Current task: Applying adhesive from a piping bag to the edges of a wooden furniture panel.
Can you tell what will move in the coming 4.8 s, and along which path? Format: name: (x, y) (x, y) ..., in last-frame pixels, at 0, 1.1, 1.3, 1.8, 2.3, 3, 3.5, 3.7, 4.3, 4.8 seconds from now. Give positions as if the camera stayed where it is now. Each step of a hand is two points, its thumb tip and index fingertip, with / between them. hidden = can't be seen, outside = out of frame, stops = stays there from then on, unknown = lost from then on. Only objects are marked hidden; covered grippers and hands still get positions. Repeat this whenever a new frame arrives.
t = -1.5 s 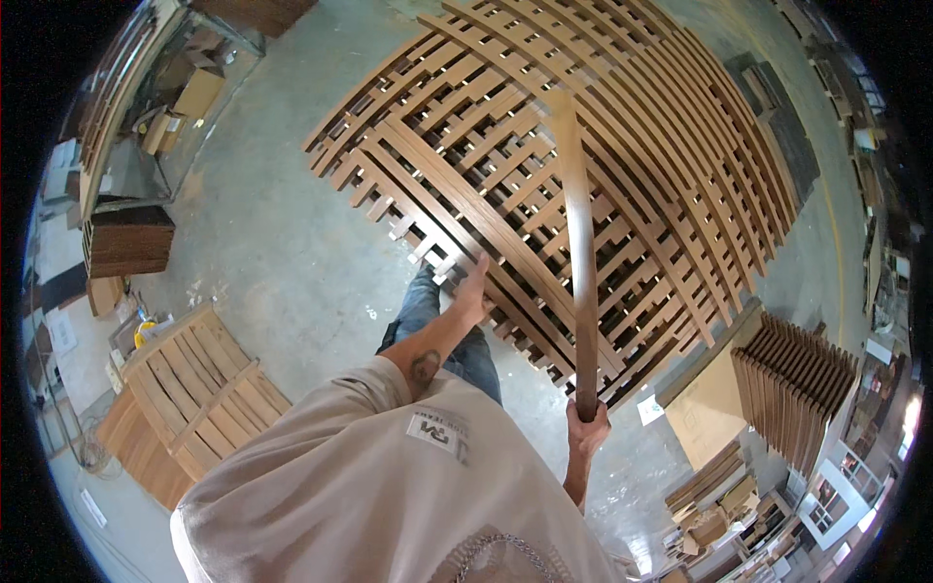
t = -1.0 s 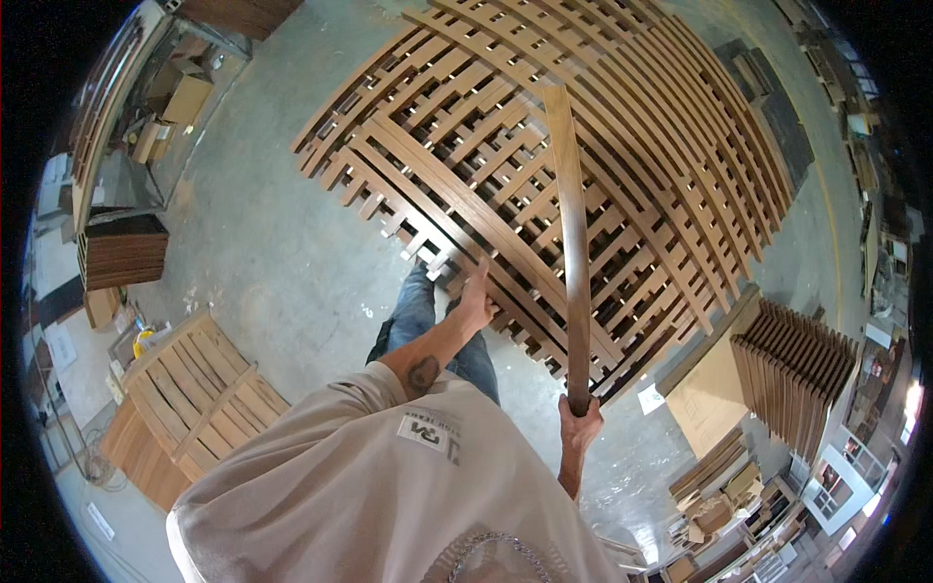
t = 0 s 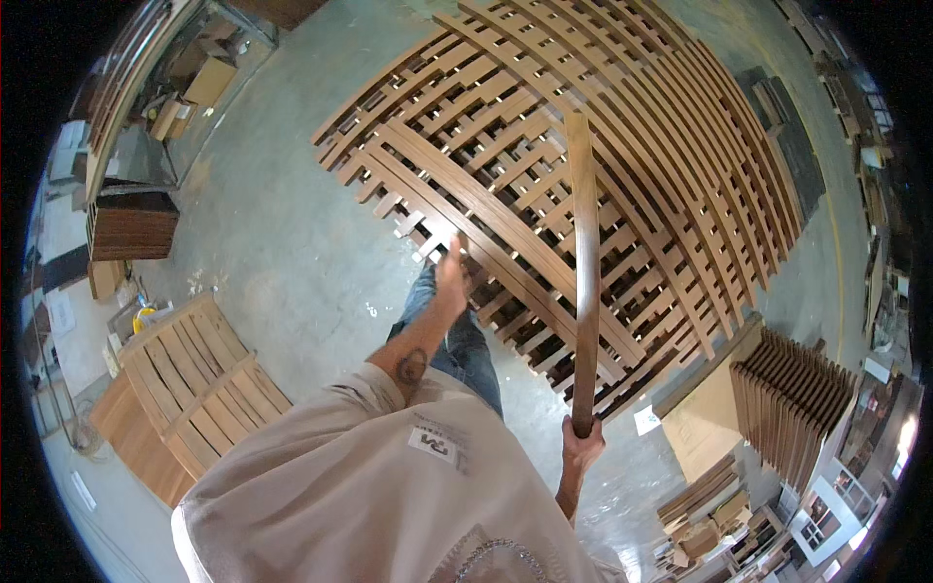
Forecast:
long brown wooden slat: (588, 262) (569, 262) (560, 251) (588, 230) (634, 254) (629, 243) (600, 227) (553, 225) (524, 230) (531, 246)
left hand: (462, 238)/(464, 249) (490, 228)/(489, 240) (537, 210)/(548, 219) (575, 188)/(560, 192) (573, 180)/(560, 181) (564, 130)/(543, 115) (519, 95)/(493, 91) (440, 74)/(429, 90) (397, 88)/(402, 91) (388, 86)/(390, 93)
right hand: (568, 418)/(583, 420) (573, 406)/(594, 405) (589, 390)/(610, 390) (645, 345)/(654, 326) (675, 334)/(697, 331) (708, 353)/(704, 350) (703, 380)/(697, 377) (678, 384)/(672, 379) (643, 371)/(641, 372) (645, 367)/(641, 372)

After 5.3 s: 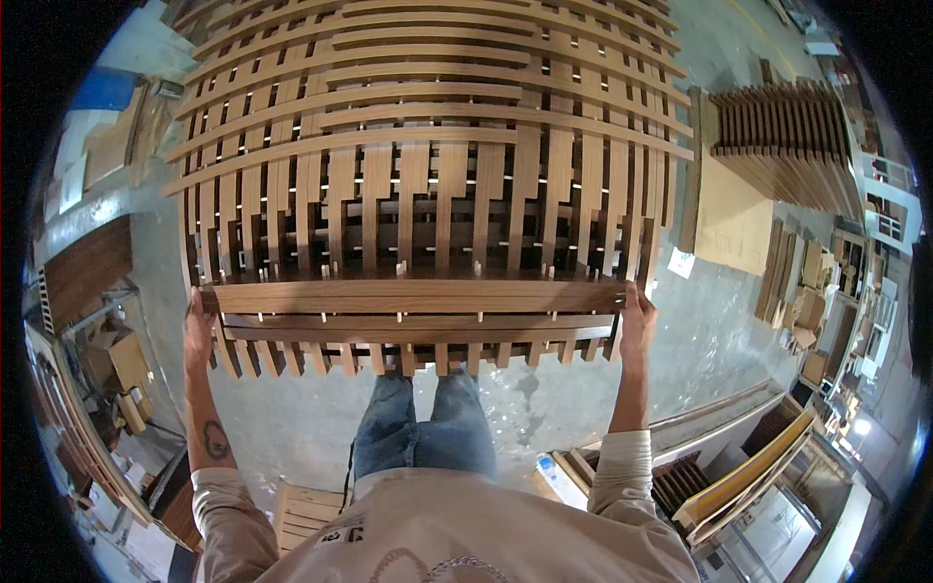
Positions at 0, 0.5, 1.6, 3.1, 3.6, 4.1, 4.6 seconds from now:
long brown wooden slat: hidden hidden (329, 213) (514, 135) (510, 126) (473, 166) (400, 365)
left hand: (193, 293)/(207, 287) (186, 301)/(197, 294) (260, 253)/(246, 228) (295, 117)/(305, 127) (309, 138)/(295, 123) (230, 171)/(248, 170) (193, 358)/(208, 351)
right hand: (631, 286)/(626, 286) (624, 251)/(630, 246) (458, 236)/(463, 200) (686, 160)/(692, 157) (683, 149)/(684, 151) (723, 220)/(713, 215) (653, 342)/(643, 336)

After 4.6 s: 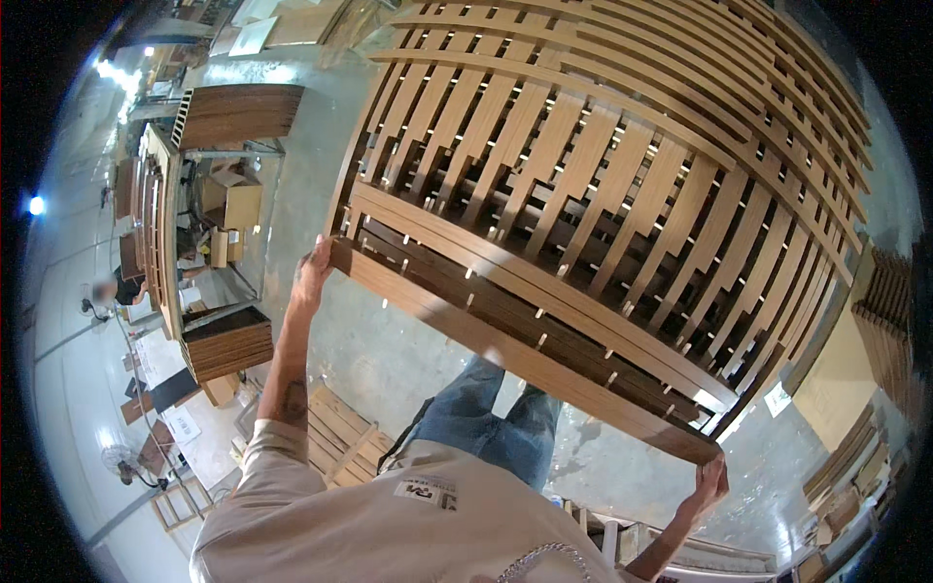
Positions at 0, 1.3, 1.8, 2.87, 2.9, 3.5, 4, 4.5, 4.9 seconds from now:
bundle of wooden slats with dowels: (532, 306) (532, 306) (540, 307) (555, 307) (557, 308) (548, 316) (526, 356) (457, 382) (348, 359)
left hand: (317, 238)/(333, 240) (478, 237)/(475, 208) (575, 279)/(559, 262) (587, 275)/(569, 275) (586, 275)/(568, 276) (561, 285)/(546, 284) (519, 332)/(527, 332) (362, 399)/(420, 389) (273, 383)/(313, 377)
right hand: (725, 460)/(719, 450) (599, 431)/(600, 420) (532, 341)/(525, 327) (526, 324)/(518, 305) (526, 325)/(517, 305) (514, 338)/(501, 319) (492, 388)/(488, 371) (417, 390)/(413, 377) (313, 367)/(316, 360)

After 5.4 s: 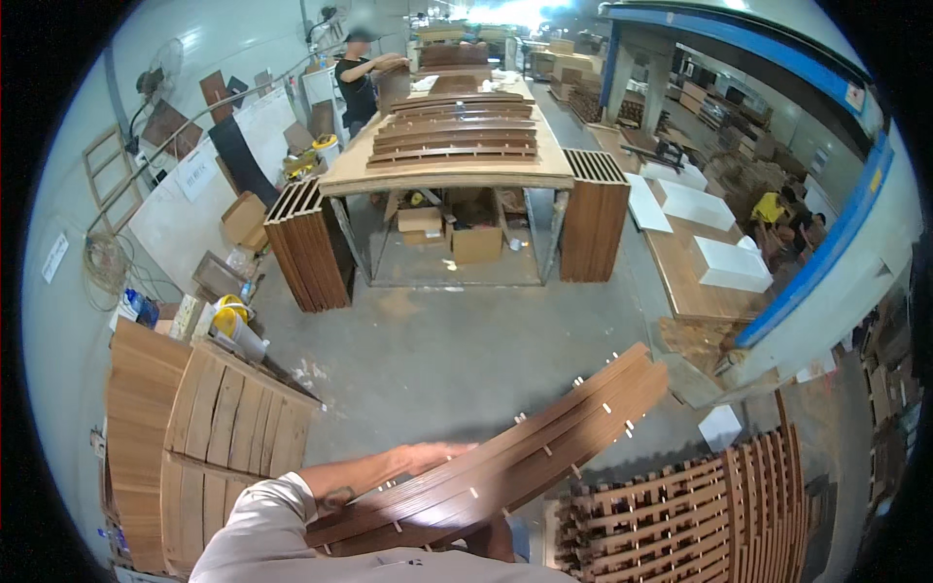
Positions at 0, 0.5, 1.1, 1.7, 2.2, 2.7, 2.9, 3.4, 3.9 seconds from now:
bundle of wooden slats with dowels: (496, 469) (484, 308) (460, 189) (449, 143) (454, 130) (454, 137) (456, 143) stops
left hand: (477, 444)/(487, 459) (456, 286)/(465, 305) (444, 157)/(455, 165) (425, 109)/(436, 116) (434, 105)/(438, 119) (449, 119)/(450, 139) (449, 121)/(453, 138) (455, 123)/(461, 141) (461, 122)/(466, 138)
right hand: (491, 484)/(482, 477) (485, 332)/(477, 330) (479, 162)/(471, 177) (455, 103)/(449, 118) (449, 106)/(442, 115) (454, 114)/(450, 127) (453, 121)/(450, 134) (456, 116)/(457, 124) (459, 119)/(465, 125)

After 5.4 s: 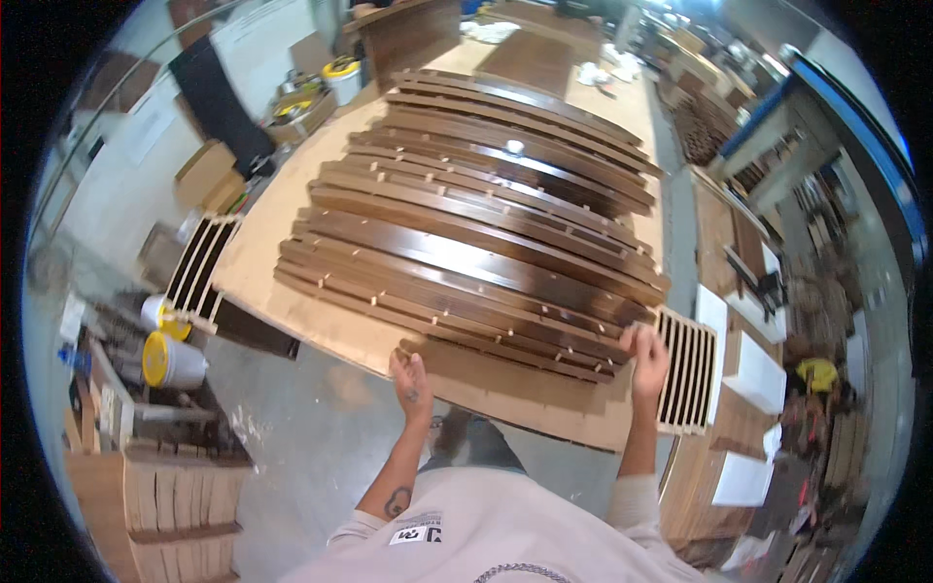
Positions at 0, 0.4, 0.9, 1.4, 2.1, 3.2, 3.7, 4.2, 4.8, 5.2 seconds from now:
left hand: (417, 356)/(396, 351) (487, 388)/(486, 385) (647, 493)/(630, 494) (637, 491)/(625, 486) (692, 407)/(692, 383) (679, 397)/(669, 394) (698, 273)/(693, 278) (645, 160)/(636, 153) (639, 162)/(627, 153) unknown
right hand: (641, 335)/(633, 335) (550, 553)/(542, 555) outside outside (706, 507)/(700, 509) (729, 387)/(727, 389) (755, 297)/(752, 302) (719, 272)/(716, 277) (649, 121)/(648, 122) (594, 88)/(584, 73)

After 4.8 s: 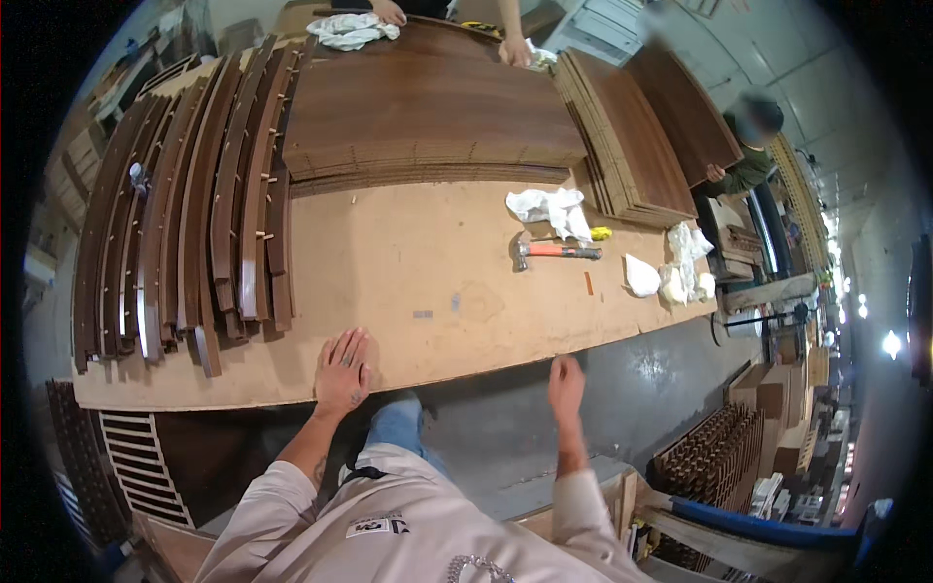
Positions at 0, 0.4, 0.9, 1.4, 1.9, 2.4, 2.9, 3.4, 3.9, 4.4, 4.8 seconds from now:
hammer with orange handle: (550, 251) (550, 251) (547, 260) (561, 261) (602, 241) stops
crumpled white cloth: (551, 210) (541, 204) (557, 236) (581, 257) (617, 254) stops
yellow utility knife: (598, 233) (598, 233) (608, 262) (615, 317) (619, 313) (623, 309) stops
brown wooden panel: (430, 109) (430, 109) (430, 109) (430, 109) (430, 109) (424, 115) (436, 133) (448, 138) (449, 94) (567, 176) (552, 292)
right hand: (554, 366)/(556, 366) (548, 239)/(558, 203) (551, 273)/(554, 247) (562, 279)/(575, 267) (546, 189)/(565, 168) (450, 172)/(470, 129) (479, 216)/(493, 180) (528, 321)/(535, 299) (597, 332)/(599, 325) (617, 280)/(616, 272) (605, 343)/(604, 338)

